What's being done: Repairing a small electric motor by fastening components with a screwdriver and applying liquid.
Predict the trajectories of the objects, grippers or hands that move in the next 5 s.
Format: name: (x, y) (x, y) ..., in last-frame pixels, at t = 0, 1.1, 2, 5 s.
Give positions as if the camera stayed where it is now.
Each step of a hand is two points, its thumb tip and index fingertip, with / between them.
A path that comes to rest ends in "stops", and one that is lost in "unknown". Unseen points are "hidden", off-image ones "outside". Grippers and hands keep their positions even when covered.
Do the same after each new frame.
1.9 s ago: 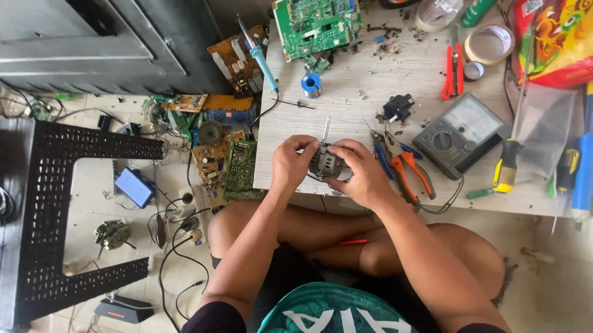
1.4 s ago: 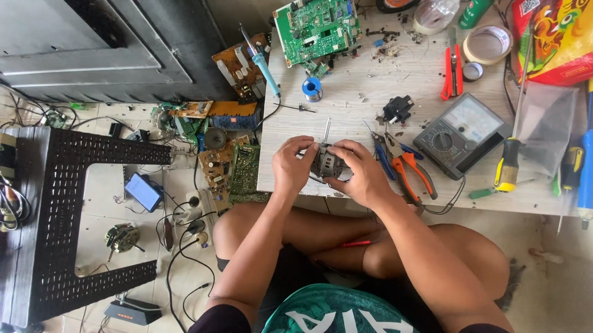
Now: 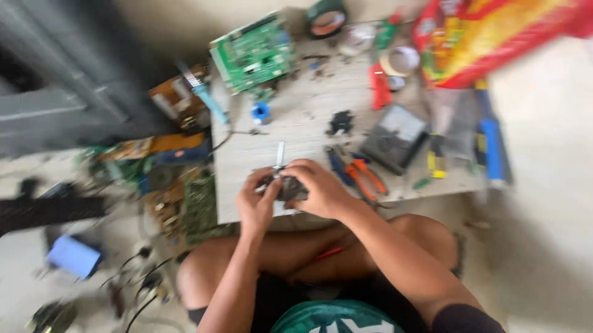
small silver electric motor: (288, 187) (278, 181) (275, 183) (281, 182)
long screwdriver with black and yellow handle: (436, 139) (394, 224) (354, 229) (354, 188)
left hand: (278, 181)/(271, 174) (275, 181)/(269, 173) (275, 183)/(267, 176) (290, 183)/(288, 173)
right hand: (288, 203)/(282, 172) (430, 252)/(435, 233) (407, 257)/(408, 236) (394, 192)/(388, 187)

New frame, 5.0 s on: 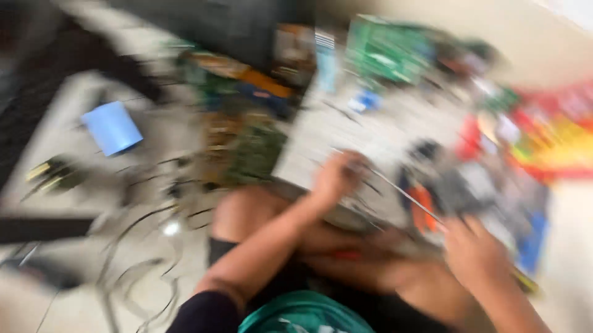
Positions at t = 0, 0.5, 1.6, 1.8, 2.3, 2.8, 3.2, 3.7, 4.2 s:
small silver electric motor: (353, 170) (364, 173) (386, 177) (381, 175) (383, 169) (383, 172) (385, 173) (384, 169) (377, 171)
long screwdriver with black and yellow handle: (426, 211) (417, 218) (427, 236) (433, 242) (448, 261) (437, 262) (424, 261) (439, 261) (435, 258)
left hand: (361, 175)/(364, 165) (373, 172)/(370, 159) (385, 192)/(397, 165) (384, 188)/(390, 162) (389, 184)/(390, 155) (388, 183)/(392, 161) (396, 184)/(394, 162) (386, 182)/(393, 162) (386, 181)/(387, 158)
right hand: (447, 232)/(444, 225) (434, 234)/(429, 232) (430, 253)/(427, 246) (459, 263)/(455, 251) (445, 313)/(457, 284) (440, 308)/(446, 284) (435, 301)/(433, 280) (445, 290)/(440, 279) (449, 281)/(437, 270)

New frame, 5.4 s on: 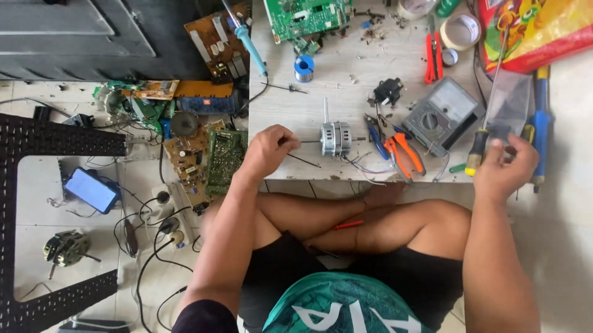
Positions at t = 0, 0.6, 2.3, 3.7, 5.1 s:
small silver electric motor: (335, 139) (339, 135) (320, 136) (360, 134) (336, 143)
orange-handled pliers: (400, 149) (400, 149) (400, 149) (399, 147) (408, 166)
left hand: (293, 142)/(291, 141) (299, 137)/(294, 142) (297, 134)/(292, 128) (375, 148)/(359, 119) (348, 161)/(331, 115)
right hand: (496, 142)/(510, 135) (502, 146)/(516, 139) (491, 140)/(511, 144) (398, 170)/(421, 152) (369, 185)/(375, 178)

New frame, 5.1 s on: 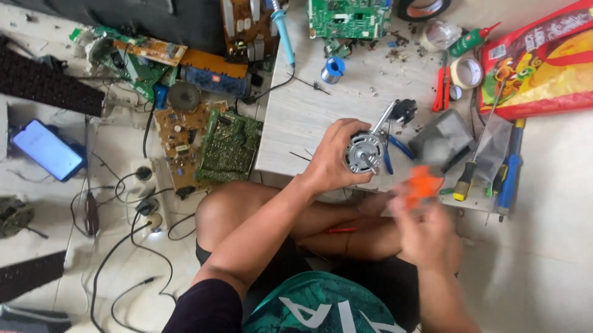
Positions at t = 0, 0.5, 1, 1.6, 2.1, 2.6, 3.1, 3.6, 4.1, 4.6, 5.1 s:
small silver electric motor: (364, 153) (367, 156) (357, 148) (355, 146) (356, 152) (333, 133) (341, 137) (348, 141) (362, 151) stops
orange-handled pliers: (422, 185) (394, 196) (374, 190) (421, 191) (392, 187) (426, 196) (378, 173) (401, 162) (404, 158) stops
left hand: (372, 172)/(367, 124) (374, 178)/(367, 129) (374, 166)/(351, 123) (367, 163)/(349, 122) (369, 171)/(354, 125) (299, 119)/(348, 119) (309, 122)/(357, 123) (355, 162)/(350, 113) (360, 154)/(368, 128) (366, 157)/(375, 130) (364, 157)/(373, 132)
right hand: (389, 197)/(393, 192) (379, 217)/(386, 213) (351, 215)/(358, 200) (405, 194)/(417, 186) (381, 199)/(394, 187) (394, 194)/(416, 181) (368, 175)/(373, 168) (392, 186)/(405, 171) (379, 181)/(389, 172) (390, 172)/(391, 191) (385, 176)/(386, 192)

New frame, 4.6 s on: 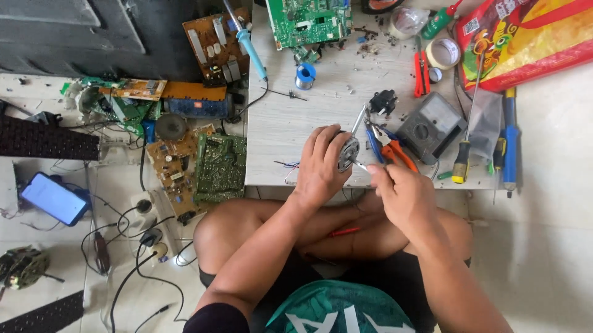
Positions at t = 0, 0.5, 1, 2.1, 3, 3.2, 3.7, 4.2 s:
small silver electric motor: (346, 153) (345, 153) (346, 156) (343, 156) (343, 124) (337, 116) (336, 114) (374, 110)
left hand: (348, 157)/(349, 129) (347, 157)/(348, 131) (347, 159)/(349, 134) (343, 159)/(349, 138) (358, 138)/(347, 105) (349, 114)/(327, 102) (340, 104)/(320, 105) (374, 148)/(379, 152)
right hand: (372, 168)/(379, 187) (369, 173)/(374, 188) (369, 171)/(371, 167) (366, 182)/(373, 183) (409, 180)/(420, 166) (405, 173)/(413, 163) (405, 171)/(406, 168) (383, 223)/(373, 173)

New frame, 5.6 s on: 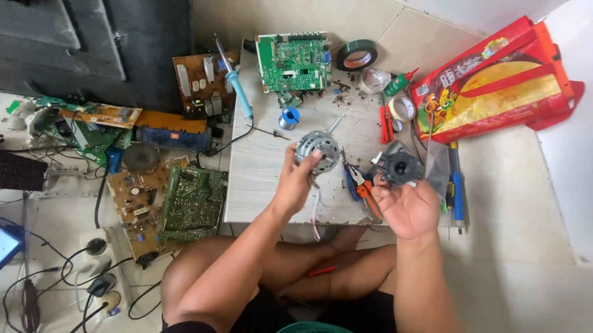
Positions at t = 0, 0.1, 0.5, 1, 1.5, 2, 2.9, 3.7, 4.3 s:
small silver electric motor: (319, 152) (323, 156) (337, 164) (343, 169) (336, 168) (279, 127) (316, 148) (327, 157) (321, 153)
black plastic motor gearbox: (399, 166) (390, 168) (365, 175) (358, 177) (357, 177) (284, 131) (338, 163) (345, 172) (339, 167)
left hand: (319, 152)/(306, 142) (321, 153)/(310, 141) (329, 163)/(327, 147) (324, 163)/(335, 151) (350, 185)/(332, 153) (282, 138)/(270, 117) (326, 169)/(306, 132) (339, 178)/(316, 139) (336, 173)/(308, 135)
right hand: (413, 175)/(398, 163) (411, 176)/(395, 169) (357, 187)/(378, 170) (355, 185)/(368, 177) (357, 195)/(365, 182) (344, 144)/(348, 142) (357, 158)/(357, 157) (349, 162)/(350, 163) (345, 157)/(347, 155)

